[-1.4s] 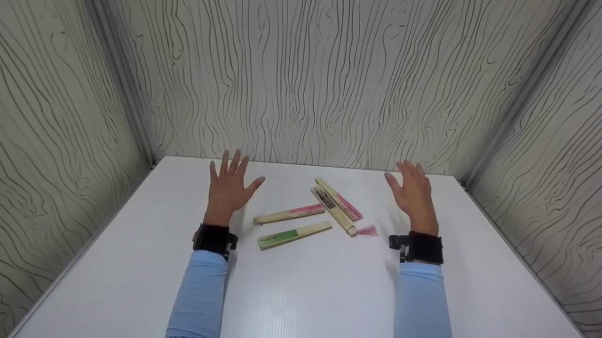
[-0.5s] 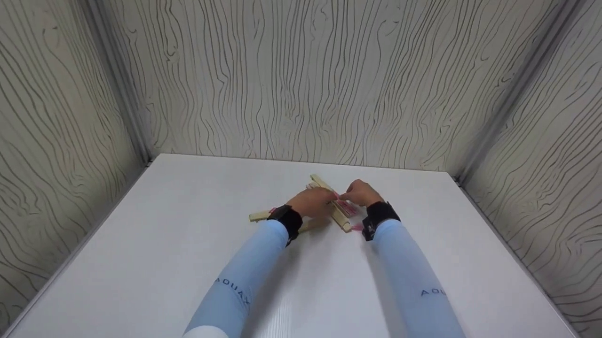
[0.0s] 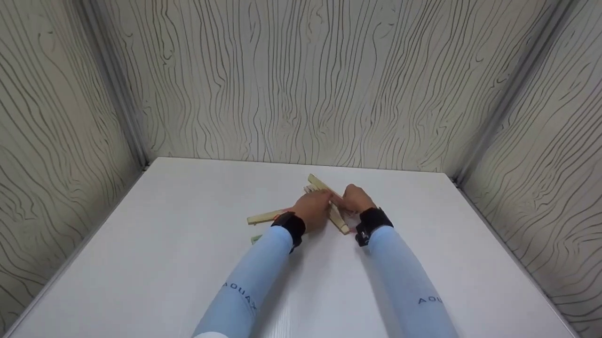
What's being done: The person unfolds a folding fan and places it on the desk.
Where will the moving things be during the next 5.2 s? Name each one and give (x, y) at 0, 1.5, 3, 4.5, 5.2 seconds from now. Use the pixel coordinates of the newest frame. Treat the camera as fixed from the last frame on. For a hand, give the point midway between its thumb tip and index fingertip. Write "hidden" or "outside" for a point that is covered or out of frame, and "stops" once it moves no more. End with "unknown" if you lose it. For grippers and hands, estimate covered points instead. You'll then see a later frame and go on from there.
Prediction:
pink and white folding fan: (331, 192) (305, 178) (309, 167) (311, 157) (308, 147)
left hand: (339, 209) (320, 196) (317, 186) (304, 182) (295, 175)
right hand: (345, 209) (320, 185) (318, 187) (326, 186) (329, 183)

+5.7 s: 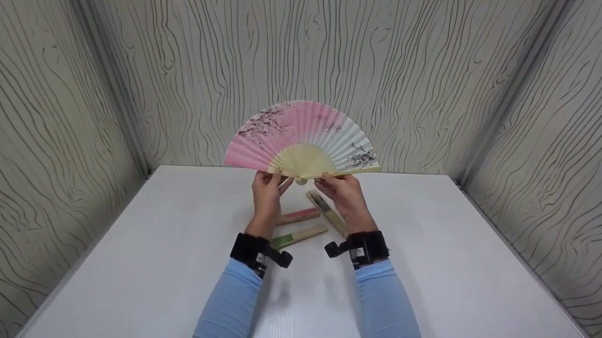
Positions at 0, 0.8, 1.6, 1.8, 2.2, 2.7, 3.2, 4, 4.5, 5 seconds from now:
pink and white folding fan: (302, 140) (286, 139) (242, 136) (223, 149) (201, 177) (200, 188) (201, 190) stops
left hand: (286, 174) (283, 176) (229, 164) (207, 169) (182, 195) (178, 202) (199, 205) (197, 206) (196, 201) (196, 197)
right hand: (331, 181) (314, 183) (291, 199) (262, 209) (231, 226) (232, 236) (231, 238) (231, 234) (225, 232) unknown

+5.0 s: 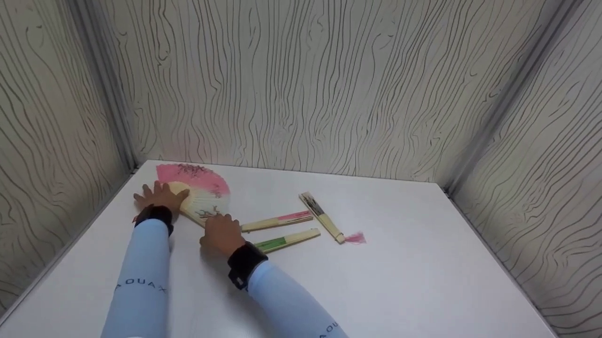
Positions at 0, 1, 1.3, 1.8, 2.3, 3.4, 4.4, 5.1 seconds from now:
pink and white folding fan: (277, 221) (277, 221) (283, 220) (284, 227) (298, 239) (298, 184) (308, 178) (310, 177)
dark patterned folding fan with pink tassel: (322, 217) (322, 217) (319, 215) (332, 229) (333, 245) stops
green folding fan: (283, 241) (283, 241) (283, 241) (283, 241) (296, 254) stops
left hand: (186, 195) (281, 205) (283, 225) (283, 239) (296, 251) (303, 198) (310, 191) (310, 192)

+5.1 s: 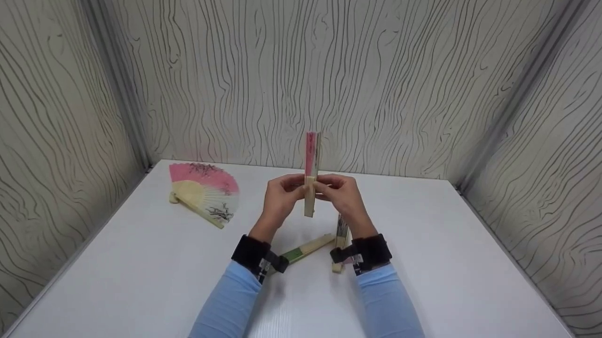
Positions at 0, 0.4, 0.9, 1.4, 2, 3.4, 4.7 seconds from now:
pink and white folding fan: (311, 173) (311, 172) (310, 169) (308, 168) (305, 164) (302, 158) (298, 150)
left hand: (316, 189) (314, 190) (309, 188) (310, 188) (302, 185) (292, 180) (282, 178)
right hand: (321, 189) (321, 191) (322, 189) (322, 188) (325, 188) (329, 185) (332, 184)

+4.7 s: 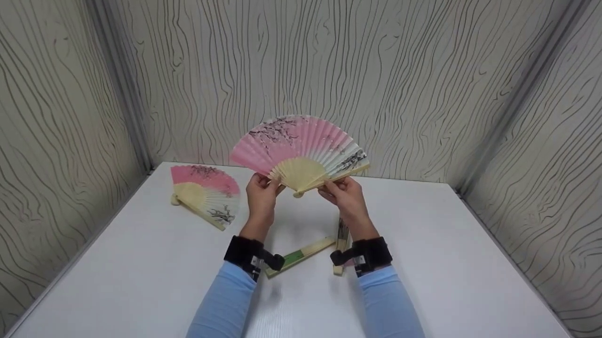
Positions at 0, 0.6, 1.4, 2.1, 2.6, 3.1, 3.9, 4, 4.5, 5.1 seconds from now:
pink and white folding fan: (300, 153) (297, 149) (295, 146) (269, 144) (253, 148) (273, 164) (285, 194) stops
left hand: (284, 180) (279, 181) (289, 183) (258, 174) (240, 175) (256, 178) (264, 201) stops
right hand: (333, 186) (334, 185) (331, 184) (333, 186) (315, 211) (316, 228) (319, 243) (319, 243) (313, 243) (298, 250)

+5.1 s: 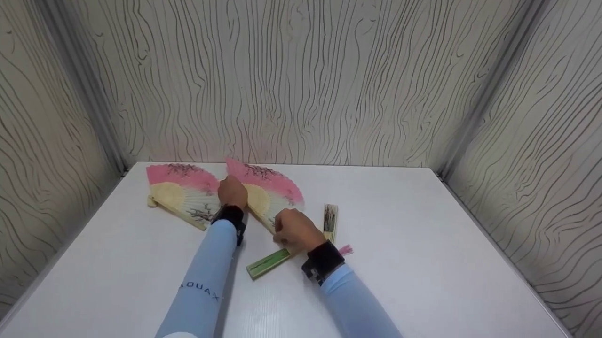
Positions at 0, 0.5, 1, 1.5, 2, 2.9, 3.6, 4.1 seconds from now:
left hand: (246, 193) (251, 197) (255, 202) (254, 203) (252, 197) (252, 195) (247, 178) (253, 176)
right hand: (284, 245) (285, 245) (282, 242) (284, 247) (275, 249) (268, 254) (278, 229) (318, 193)

